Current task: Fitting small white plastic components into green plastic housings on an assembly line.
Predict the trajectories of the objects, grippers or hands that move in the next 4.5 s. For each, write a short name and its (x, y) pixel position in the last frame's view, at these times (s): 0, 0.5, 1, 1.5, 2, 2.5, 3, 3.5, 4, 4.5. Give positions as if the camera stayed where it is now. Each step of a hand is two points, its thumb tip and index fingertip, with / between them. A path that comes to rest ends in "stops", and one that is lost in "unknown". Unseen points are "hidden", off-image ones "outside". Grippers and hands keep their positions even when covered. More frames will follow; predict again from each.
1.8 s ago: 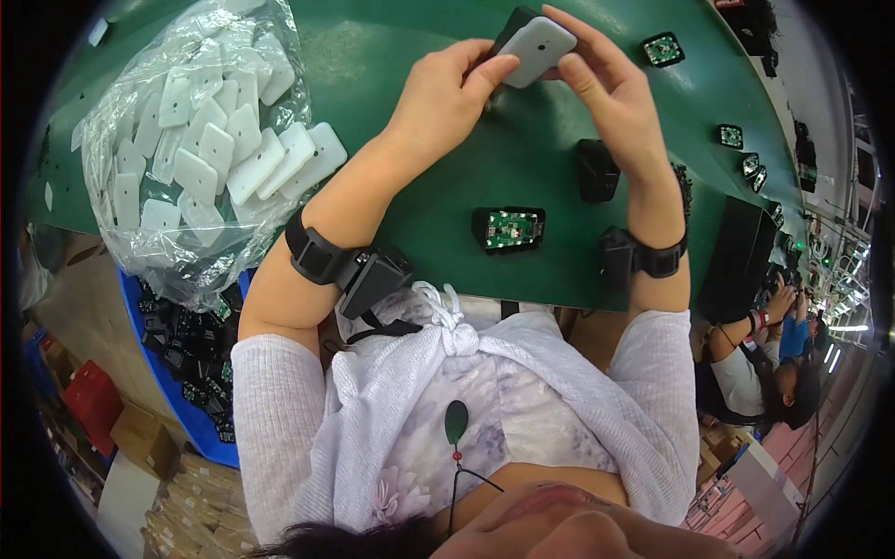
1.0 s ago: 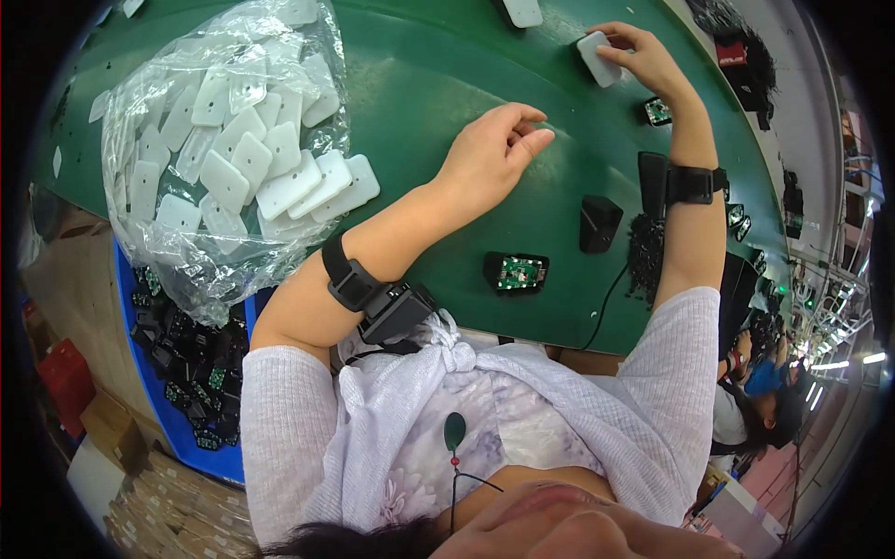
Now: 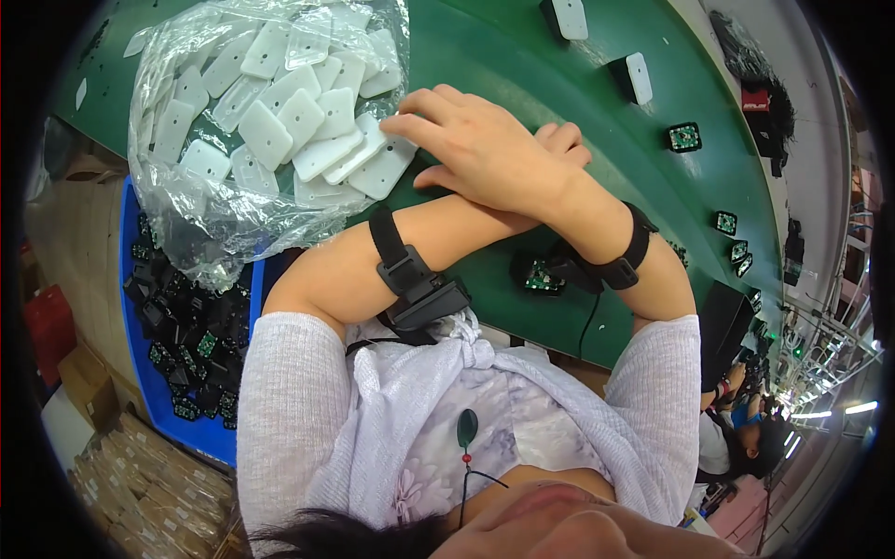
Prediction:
white plastic cover: (359, 147) (494, 109) (614, 188) (580, 165) (586, 165) (601, 164) (593, 155) (593, 140) (596, 146) (597, 149)
small black pin: hidden hidden hidden hidden hidden (615, 158) (597, 158) (593, 158) (588, 151) hidden
left hand: (584, 181)/(581, 158) (575, 166)/(579, 145) (582, 178)/(591, 162) (571, 167)/(574, 151) (575, 157)/(580, 157) (583, 156)/(597, 155) (584, 161)/(595, 153) (576, 156)/(585, 147) (580, 153)/(581, 132) (585, 151)/(581, 151)
right hand: (424, 156)/(409, 131) (531, 114)/(513, 94) (641, 208)/(644, 189) (653, 247)/(660, 242) (664, 238)/(668, 236) (624, 160)/(616, 149) (606, 158)/(616, 137) (600, 164)/(598, 159) (596, 163)/(602, 164) (583, 168)/(597, 168)

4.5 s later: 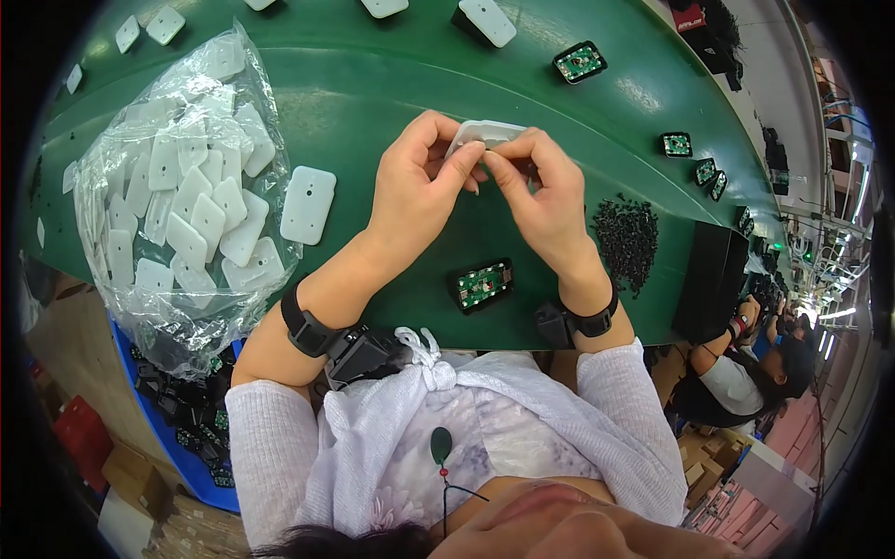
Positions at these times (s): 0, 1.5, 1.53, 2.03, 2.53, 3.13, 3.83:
white plastic cover: (489, 138) (488, 154) (490, 155) (470, 145) hidden hidden (546, 66)
black plastic housing: hidden (556, 125) (559, 126) (504, 147) (481, 152) (496, 139) (545, 56)
left hand: (476, 145)/(474, 146) (465, 176)/(482, 124) (464, 174)/(485, 125) (436, 148)/(458, 104) (429, 163)/(473, 127) (474, 146)/(478, 110) (498, 155)/(481, 140)
right hand: (483, 163)/(501, 156) (563, 121)/(580, 105) (563, 125)/(580, 109) (522, 168)/(520, 131) (505, 170)/(491, 139) (514, 136)/(508, 107) (550, 62)/(549, 36)

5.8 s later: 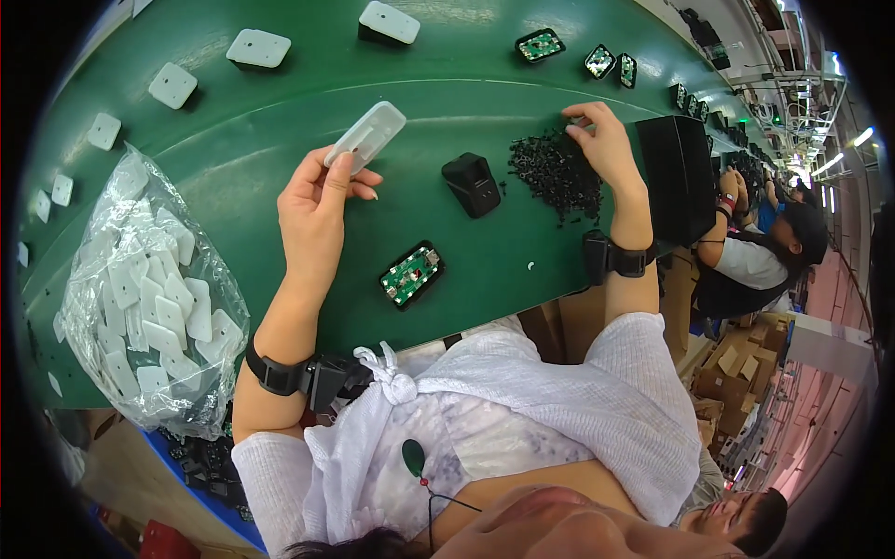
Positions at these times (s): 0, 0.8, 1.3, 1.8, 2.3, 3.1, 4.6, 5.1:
white plastic cover: (365, 137) (372, 144) (340, 127) (350, 149) (352, 133) (335, 145) (340, 136) (365, 152)
small black pin: hidden (418, 127) (357, 147) (360, 143) (358, 144) hidden (342, 146) (354, 155)
left hand: (342, 151)/(358, 145) (349, 163)/(357, 136) (345, 162)/(349, 138) (351, 157)/(357, 147) (354, 159)/(356, 149) (330, 164)/(326, 161) (328, 151)/(328, 147) (349, 163)/(350, 158)
right hand: (573, 121)/(571, 107) (435, 128)/(426, 121) (367, 141)/(357, 112) (369, 141)/(371, 131) (371, 142)/(380, 137) (345, 157)/(364, 116) (355, 149)/(358, 117) (367, 157)/(373, 141)

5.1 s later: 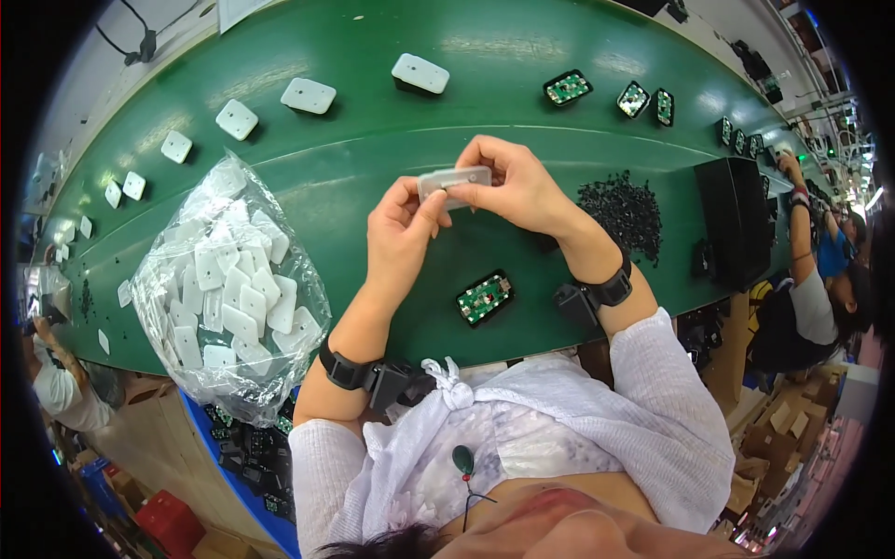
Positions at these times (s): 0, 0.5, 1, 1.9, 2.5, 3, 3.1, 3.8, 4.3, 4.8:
white plastic cover: (453, 186) (423, 206) (457, 192) hidden hidden (430, 169) (435, 172) (429, 101) (415, 82) (415, 82)
black plastic housing: (543, 219) (543, 219) (530, 200) (452, 194) (460, 164) (431, 148) (435, 151) (418, 91) (408, 97) (408, 97)
black housing with green circuit board: (482, 298) (482, 298) (482, 298) (482, 298) (482, 298) (482, 298) (482, 298) (482, 298) (482, 298) (506, 328)
small black pin: (443, 187) (416, 196) (454, 185) hidden hidden hidden hidden hidden hidden hidden
left hand: (439, 193)/(440, 189) (402, 174)/(395, 170) (434, 213)/(434, 173) (430, 208)/(444, 177) (474, 166)/(462, 162) (458, 151)/(466, 155) (463, 156)/(469, 158) (434, 170)/(432, 158) (433, 170)/(434, 158) (517, 262)/(513, 245)
right hand: (455, 190)/(461, 177) (526, 223)/(536, 180) (540, 198)/(532, 161) (480, 205)/(459, 174) (495, 127)/(475, 111) (484, 115)/(478, 101) (490, 115)/(485, 101) (452, 81)/(441, 59) (484, 68)/(480, 48) (574, 232)/(579, 213)

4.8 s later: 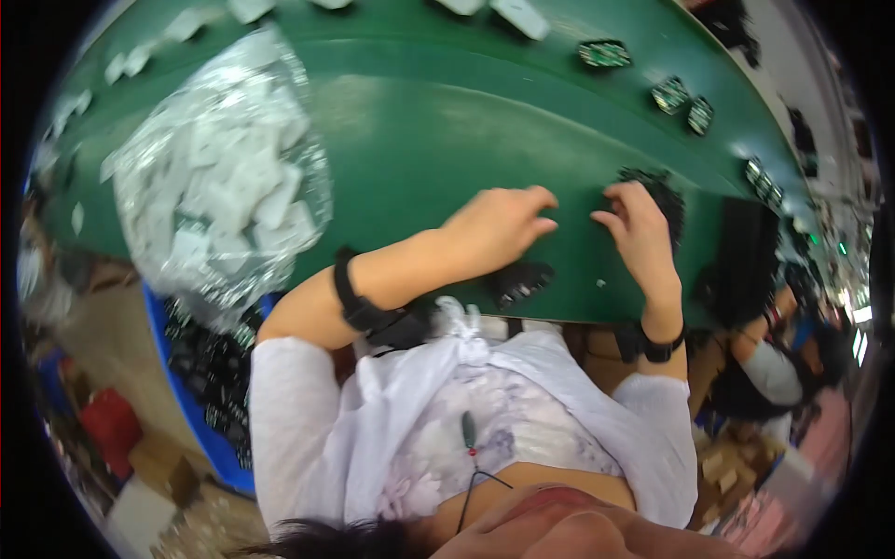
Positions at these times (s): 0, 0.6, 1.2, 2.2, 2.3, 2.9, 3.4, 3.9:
black housing with green circuit board: (519, 284) (521, 306) stops
white plastic cover: hidden (226, 205) (213, 186) (535, 160) (536, 157) (529, 120) (515, 98) (511, 98)
small black pin: hidden hidden (545, 139) hidden hidden (537, 98) (511, 108) hidden
left hand: (545, 220)/(545, 202) (221, 200)/(218, 168) (228, 182)/(214, 175) (535, 139)/(537, 129) (536, 133)/(534, 124) (510, 125)/(509, 91) (500, 117)/(502, 108) (499, 113)/(498, 110)
right hand: (604, 211)/(615, 195) (620, 194)/(618, 189) (558, 143)/(548, 117) (551, 130)/(542, 90) (550, 129)/(544, 101) (554, 103)/(557, 101) (527, 113)/(535, 111) (521, 113)/(530, 113)

